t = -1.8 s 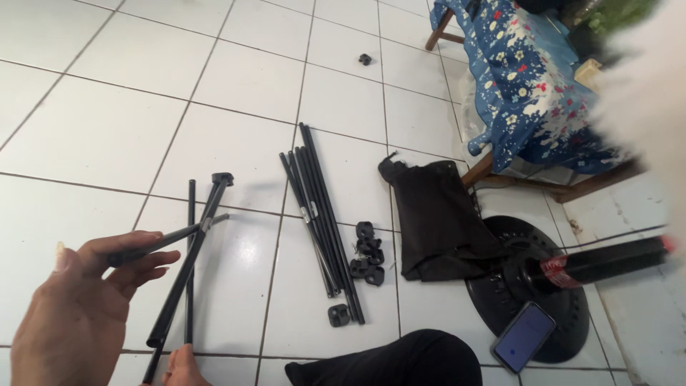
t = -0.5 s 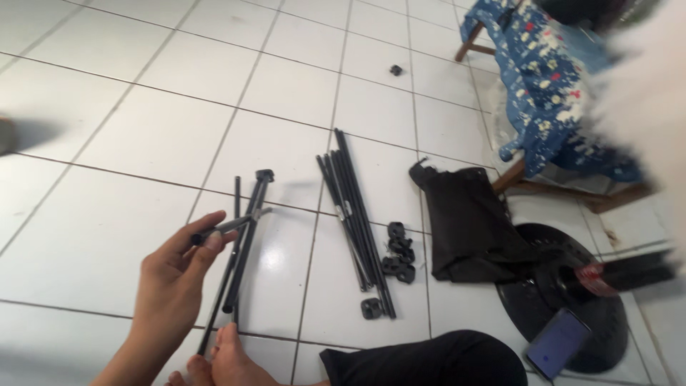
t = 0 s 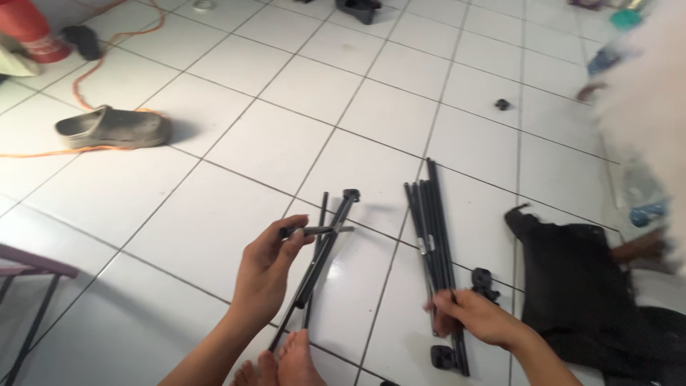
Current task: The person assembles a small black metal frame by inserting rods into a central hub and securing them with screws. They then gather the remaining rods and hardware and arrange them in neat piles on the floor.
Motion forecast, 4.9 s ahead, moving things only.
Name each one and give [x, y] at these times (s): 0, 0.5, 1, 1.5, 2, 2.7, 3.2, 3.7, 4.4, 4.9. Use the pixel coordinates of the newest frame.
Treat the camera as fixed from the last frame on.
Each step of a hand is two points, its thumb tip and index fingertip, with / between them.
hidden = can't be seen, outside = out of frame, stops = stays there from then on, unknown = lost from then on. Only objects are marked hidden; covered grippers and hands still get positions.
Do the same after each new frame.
black folding rod frame with plastic hub: [319, 252] [331, 219] [331, 161] [291, 180] [287, 199] [295, 218] [294, 217] [280, 218] [294, 230] [296, 228]
slim black screwdriver: [435, 314] [360, 220] [355, 227] [357, 251] [381, 212] [365, 221] [370, 224] [363, 212] [359, 202] [371, 202]
left hand: [299, 234]/[306, 222] [361, 341]/[369, 319] [313, 222]/[297, 190] [294, 184]/[259, 116] [287, 223]/[269, 190] [309, 235]/[295, 190] [315, 234]/[303, 193] [314, 217]/[300, 157] [318, 215]/[323, 154] [324, 212]/[329, 151]
right hand: [435, 299]/[426, 315] [344, 220]/[334, 213] [343, 241]/[338, 218] [341, 258]/[335, 226] [366, 217]/[365, 199] [363, 237]/[360, 219] [367, 238]/[364, 231] [360, 193]/[356, 234] [358, 199]/[354, 216] [372, 183]/[370, 213]

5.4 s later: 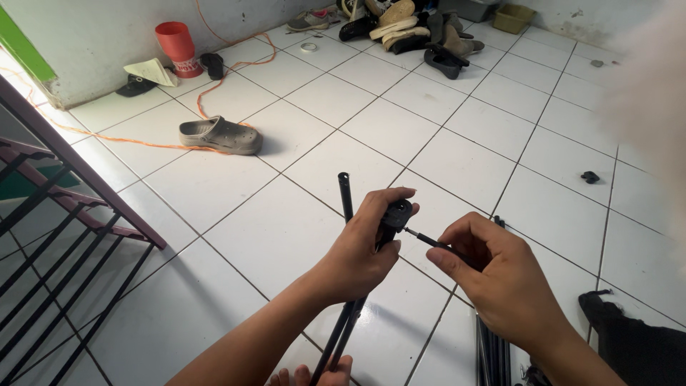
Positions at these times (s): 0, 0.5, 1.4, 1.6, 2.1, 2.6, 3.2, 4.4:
black folding rod frame with plastic hub: [367, 257] [372, 258] [378, 256] [375, 257] [374, 258] [375, 259] [386, 265] [383, 263]
slim black screwdriver: [445, 249] [441, 249] [439, 257] [433, 258] [441, 261] [444, 262] [442, 254] [444, 273]
small silver screw: [406, 229] [415, 236] [411, 238] [410, 242] [411, 238] [410, 238] hidden [420, 253]
left hand: [395, 246]/[411, 193] [398, 251]/[420, 199] [397, 250]/[423, 205] [393, 254]/[418, 209] [394, 248]/[417, 205] [396, 247]/[418, 205] [406, 262]/[432, 214] [410, 263]/[429, 216]
right hand: [429, 252]/[443, 257] [440, 238]/[444, 273] [440, 244]/[434, 281] [438, 251]/[433, 285] [426, 258]/[437, 263] [433, 266]/[447, 260] [422, 249]/[426, 267] [424, 266]/[429, 258]

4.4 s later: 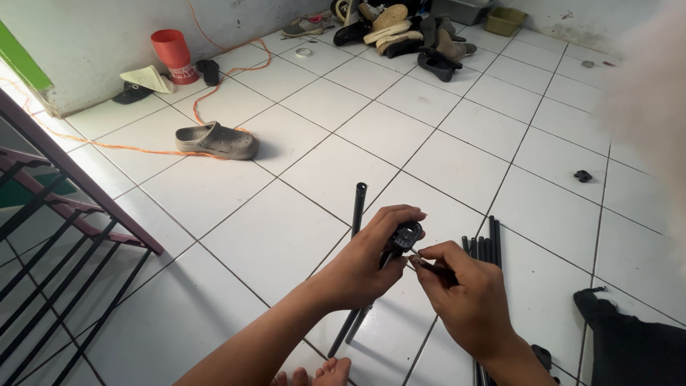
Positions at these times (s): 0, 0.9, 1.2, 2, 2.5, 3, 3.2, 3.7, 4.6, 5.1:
black folding rod frame with plastic hub: [377, 263] [378, 265] [376, 265] [363, 250] [360, 249] [362, 250] [361, 249] [363, 253] [385, 249] [393, 273]
slim black screwdriver: [437, 271] [446, 252] [446, 269] [475, 263] [463, 243] [458, 240] [456, 240] [507, 281] outside outside
small silver screw: [414, 252] [414, 252] [416, 254] [430, 250] [408, 240] [420, 229] [422, 231] hidden hidden hidden
left hand: [404, 262]/[421, 216] [400, 264]/[421, 217] [402, 264]/[421, 218] [380, 242]/[394, 199] [381, 240]/[384, 195] [383, 238]/[382, 200] [381, 236]/[376, 198] [386, 240]/[376, 206] [378, 232]/[384, 203] [375, 247]/[390, 217]
right hand: [418, 265]/[422, 257] [424, 251]/[416, 266] [421, 266]/[429, 269] [434, 259]/[438, 263] [416, 251]/[419, 242] [441, 237]/[415, 247] [443, 235]/[419, 251] [476, 293]/[474, 291] outside [543, 384]/outside

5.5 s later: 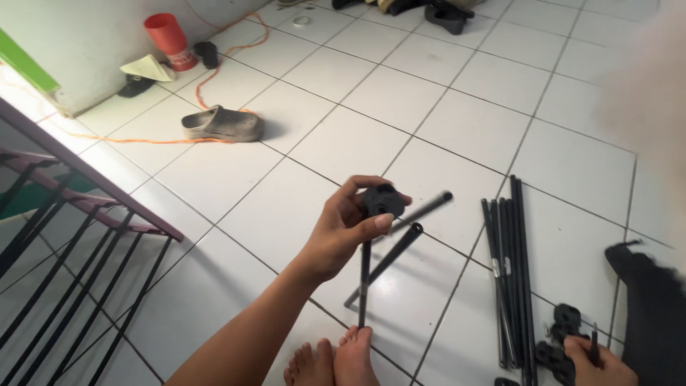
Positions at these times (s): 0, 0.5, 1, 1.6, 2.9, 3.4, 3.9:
black folding rod frame with plastic hub: [381, 244] [377, 241] [365, 274] [390, 263] [379, 244] stops
slim black screwdriver: [595, 347] [503, 318] [428, 280] [441, 246] [498, 215] [402, 241] [397, 238]
left hand: [390, 218]/[390, 185] [343, 172]/[381, 173] [361, 185]/[382, 204] [378, 187]/[371, 213] [355, 186]/[370, 183] [354, 186]/[370, 188] [354, 186]/[370, 192]
right hand: [566, 335]/[569, 340] [477, 319]/[479, 310] [402, 278]/[401, 254] [408, 242]/[415, 230] [492, 222]/[480, 200] [409, 256]/[390, 242] [401, 250]/[381, 235]

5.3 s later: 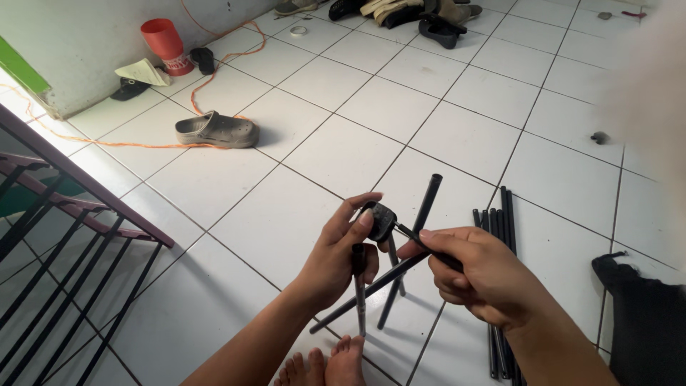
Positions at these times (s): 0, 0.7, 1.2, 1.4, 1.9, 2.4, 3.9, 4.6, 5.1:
black folding rod frame with plastic hub: [386, 263] [377, 256] [372, 253] [374, 249] [376, 237] [382, 238] [381, 239] [387, 250] [384, 251]
slim black screwdriver: [432, 250] [417, 245] [430, 251] [429, 248] [428, 226] [418, 219] [433, 240] [429, 254] [428, 252]
small silver screw: [396, 225] [387, 224] [388, 224] [389, 220] [390, 207] [399, 209] [401, 220] [404, 227] [403, 229]
left hand: [364, 213]/[386, 201] [355, 206]/[379, 196] [347, 204]/[376, 192] [351, 196]/[380, 189] [355, 185]/[382, 180] [362, 188]/[390, 184] [360, 195]/[389, 189] [368, 202]/[398, 204] [369, 202]/[398, 205]
right hand: [428, 234]/[407, 258] [405, 249]/[405, 229] [448, 230]/[409, 238] [433, 227]/[406, 252] [415, 229]/[416, 226] [424, 219]/[421, 247] [441, 240]/[443, 258] [401, 236]/[408, 223] [398, 237]/[404, 229]

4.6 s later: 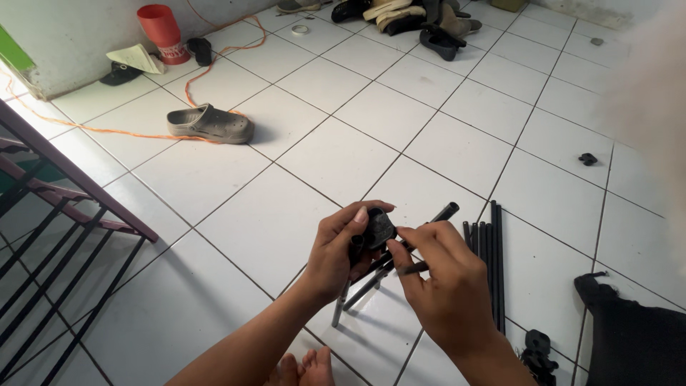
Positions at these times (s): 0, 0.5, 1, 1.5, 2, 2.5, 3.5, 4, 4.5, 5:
slim black screwdriver: [420, 267] [420, 265] [428, 254] [410, 266] [405, 269] [405, 274] [415, 277] [423, 282] [414, 280] [480, 243]
left hand: [361, 210]/[391, 213] [362, 209]/[391, 214] [362, 211]/[390, 213] [357, 209]/[387, 212] [358, 210]/[386, 212] [359, 210]/[386, 213] [361, 213]/[385, 214] [362, 214]/[385, 215] [354, 212]/[377, 212] [349, 207]/[373, 208]
right hand: [394, 247]/[401, 233] [390, 248]/[397, 240] [389, 251]/[396, 239] [386, 244]/[395, 239] [386, 246]/[397, 236] [386, 249]/[392, 242] [388, 250]/[397, 240] [389, 253]/[396, 244] [393, 249]/[399, 246] [417, 237]/[416, 231]

